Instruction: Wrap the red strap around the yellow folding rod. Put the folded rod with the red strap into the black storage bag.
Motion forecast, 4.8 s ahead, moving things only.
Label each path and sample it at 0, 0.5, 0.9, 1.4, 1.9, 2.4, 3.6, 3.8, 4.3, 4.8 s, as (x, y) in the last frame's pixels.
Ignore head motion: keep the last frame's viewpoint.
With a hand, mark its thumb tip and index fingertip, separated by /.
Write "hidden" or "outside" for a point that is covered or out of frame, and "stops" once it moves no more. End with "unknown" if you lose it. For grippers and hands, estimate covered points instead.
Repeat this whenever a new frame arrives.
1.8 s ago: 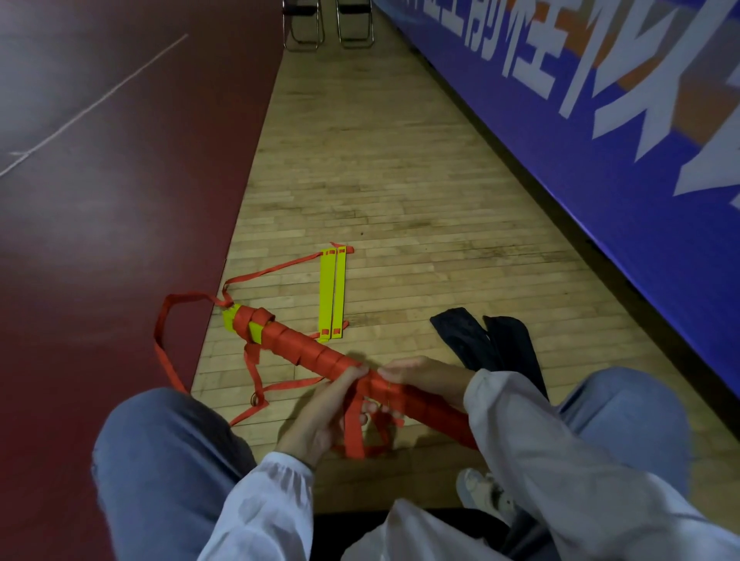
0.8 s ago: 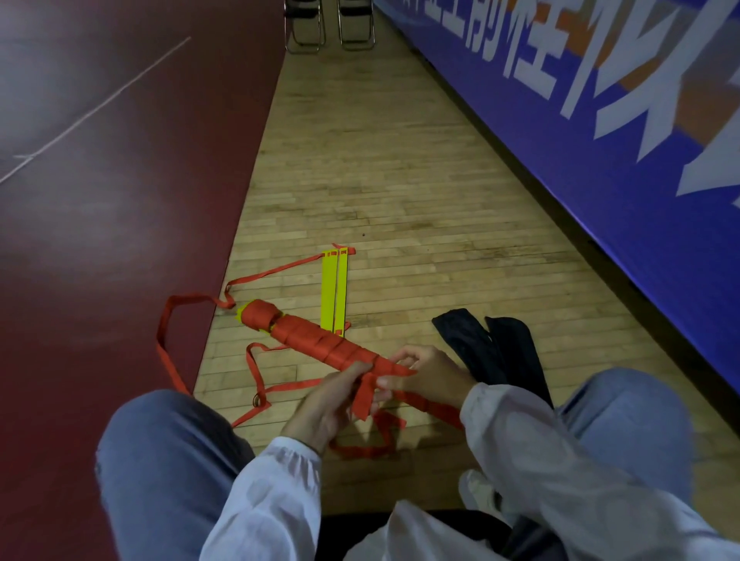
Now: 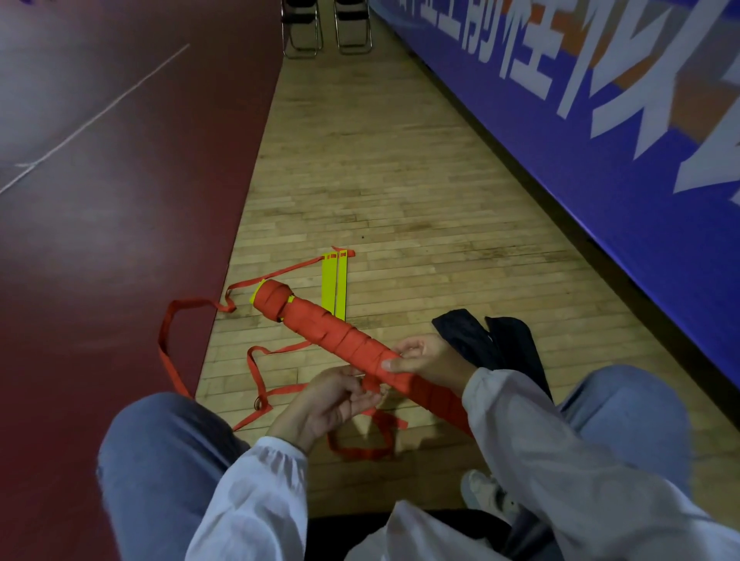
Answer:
yellow folding rod wrapped in red strap: (370, 359) (394, 352) (461, 336) (540, 346) (585, 458) (574, 473) (576, 477) (577, 480) (581, 502) (582, 490)
black storage bag: (517, 352) (517, 352) (517, 352) (517, 352) (517, 352) (517, 352) (553, 331) (552, 331) (542, 337) (540, 338)
left hand: (359, 402)/(380, 380) (401, 362)/(402, 375) (457, 332)/(459, 344) (542, 340)/(536, 346) (540, 453)/(539, 454) (521, 433)/(525, 433) (504, 410)/(515, 416) (514, 395)/(518, 399) (515, 402)/(520, 387) (542, 423)/(555, 402)
right hand: (382, 368)/(387, 360) (395, 354)/(403, 360) (455, 335)/(457, 346) (545, 345)/(544, 348) (579, 440)/(576, 449) (571, 464)/(566, 469) (575, 468)/(568, 466) (577, 474)/(572, 472) (578, 495)/(572, 493) (568, 459)/(562, 462)

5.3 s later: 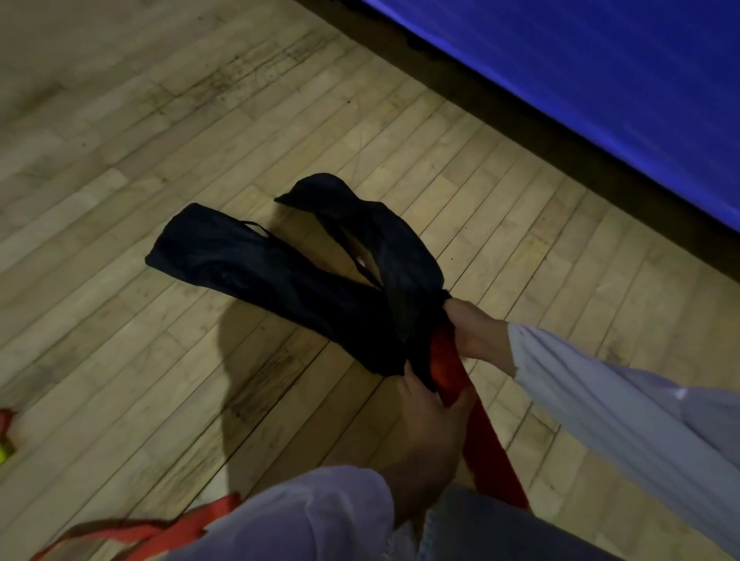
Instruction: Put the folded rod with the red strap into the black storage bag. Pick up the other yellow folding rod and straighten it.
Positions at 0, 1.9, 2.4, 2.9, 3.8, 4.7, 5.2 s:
black storage bag: (395, 252) (358, 240) stops

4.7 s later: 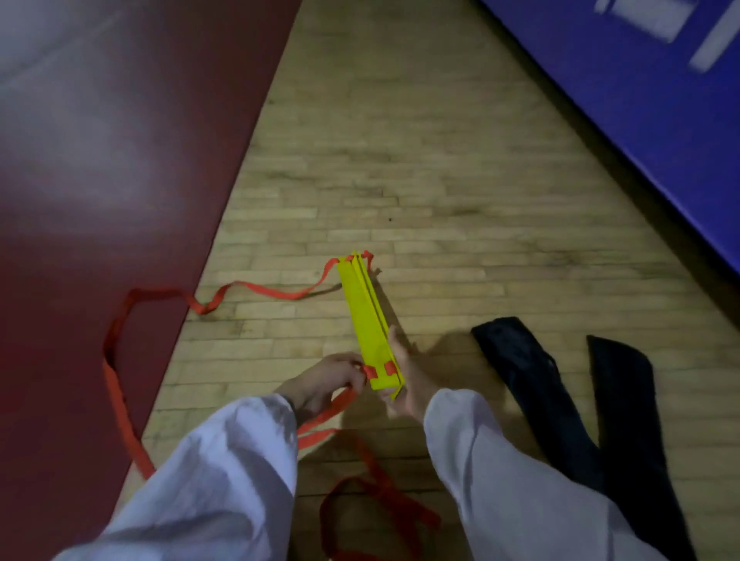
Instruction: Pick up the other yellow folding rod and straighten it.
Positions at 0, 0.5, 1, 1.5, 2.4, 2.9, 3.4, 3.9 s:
yellow folding rod with red strap: (370, 320) (350, 318) (368, 304) (349, 310) (390, 314) (393, 314) (467, 279) (456, 286)
left hand: (357, 391)/(370, 373) (360, 310)/(350, 330) (386, 309)/(391, 323) (349, 284)/(347, 296) (329, 258)/(317, 244) (329, 269)/(336, 293) (458, 388)/(435, 391) (466, 298)/(461, 331)
right hand: (383, 328)/(370, 356) (374, 368)/(361, 397) (383, 374)/(375, 376) (407, 411)/(407, 377) (397, 350)/(402, 368) (403, 343)/(423, 367) (475, 244)/(451, 272) (455, 244)/(430, 254)

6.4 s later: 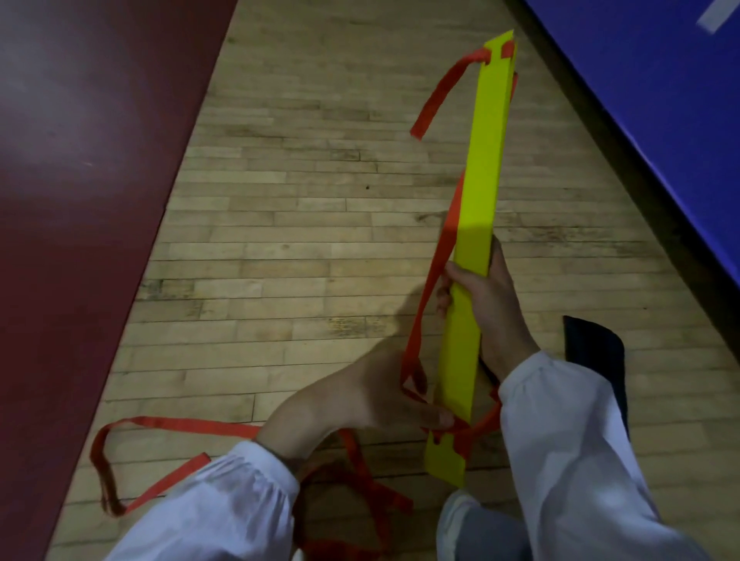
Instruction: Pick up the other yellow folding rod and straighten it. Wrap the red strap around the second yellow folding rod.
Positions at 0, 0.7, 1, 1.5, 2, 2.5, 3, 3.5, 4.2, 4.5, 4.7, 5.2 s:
yellow folding rod with red strap: (472, 260) (481, 230) (444, 228) (426, 246) (468, 270) (485, 251) (477, 244) (458, 247) (480, 270) (465, 266) (451, 255) (448, 264)
left hand: (453, 448)/(429, 434) (423, 369)/(417, 376) (450, 400)/(402, 413) (447, 383)/(430, 402) (453, 369)/(430, 383) (423, 328)/(431, 342) (420, 354)/(417, 364) (446, 369)/(436, 377) (457, 352)/(454, 406) (434, 354)/(430, 402) (441, 359)/(421, 405) (468, 389)/(429, 414)
right hand: (442, 260)/(452, 232) (457, 243)/(471, 209) (431, 251)/(449, 206) (420, 242)/(433, 210) (454, 237)/(469, 239) (452, 241)/(460, 237) (462, 239)/(466, 237) (474, 225)/(464, 225) (457, 238)/(442, 237) (436, 249)/(428, 249) (425, 254)/(421, 257) (457, 217)/(414, 248)

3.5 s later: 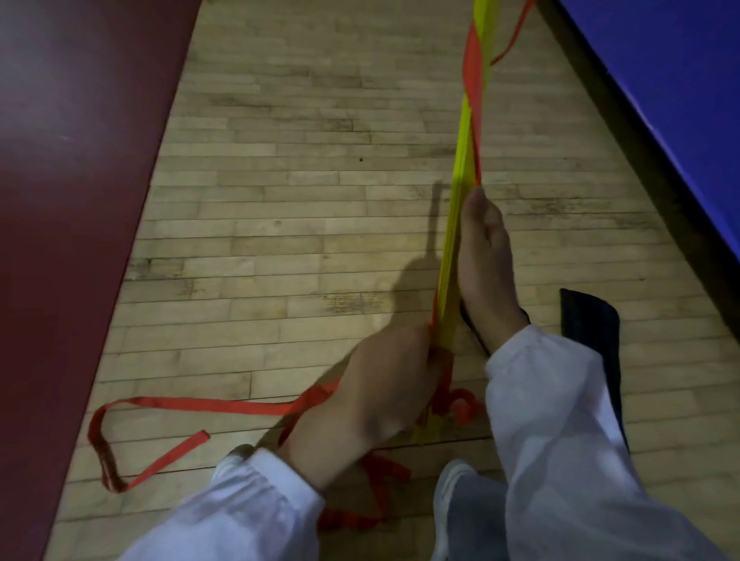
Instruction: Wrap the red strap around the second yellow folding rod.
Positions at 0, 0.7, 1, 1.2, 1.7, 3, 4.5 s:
yellow folding rod with red strap: (458, 214) (482, 235) (465, 233) (450, 222) (447, 231) (452, 247) (445, 258)
left hand: (445, 342)/(435, 350) (457, 323)/(453, 378) (432, 326)/(428, 375) (440, 332)/(419, 378) (468, 361)/(427, 387) (457, 368)/(450, 385) (482, 364)/(472, 371)
right hand: (474, 189)/(464, 191) (457, 202)/(440, 201) (434, 215)/(426, 215) (422, 222)/(419, 225) (457, 179)/(410, 215) (440, 199)/(404, 211) (445, 187)/(418, 235)

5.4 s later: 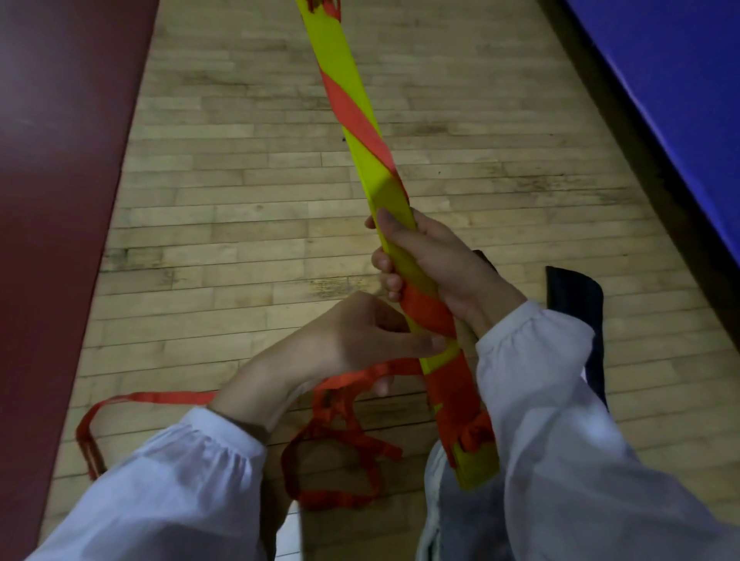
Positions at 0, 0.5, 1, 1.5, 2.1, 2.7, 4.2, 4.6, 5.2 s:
yellow folding rod with red strap: (399, 231) (403, 232) (405, 237) (384, 232) (391, 233) (390, 241) (396, 242) (389, 238) (420, 249)
left hand: (446, 336)/(418, 367) (431, 339)/(427, 352) (439, 346)/(433, 360) (432, 342)/(424, 375) (448, 332)/(429, 356) (451, 349)/(449, 382) unknown
right hand: (370, 210)/(364, 224) (379, 200)/(367, 211) (397, 179)/(359, 215) (362, 198)/(347, 241) (391, 171)/(351, 233) (378, 191)/(367, 209) (393, 176)/(364, 244) (387, 182)/(367, 246) (391, 181)/(358, 210)

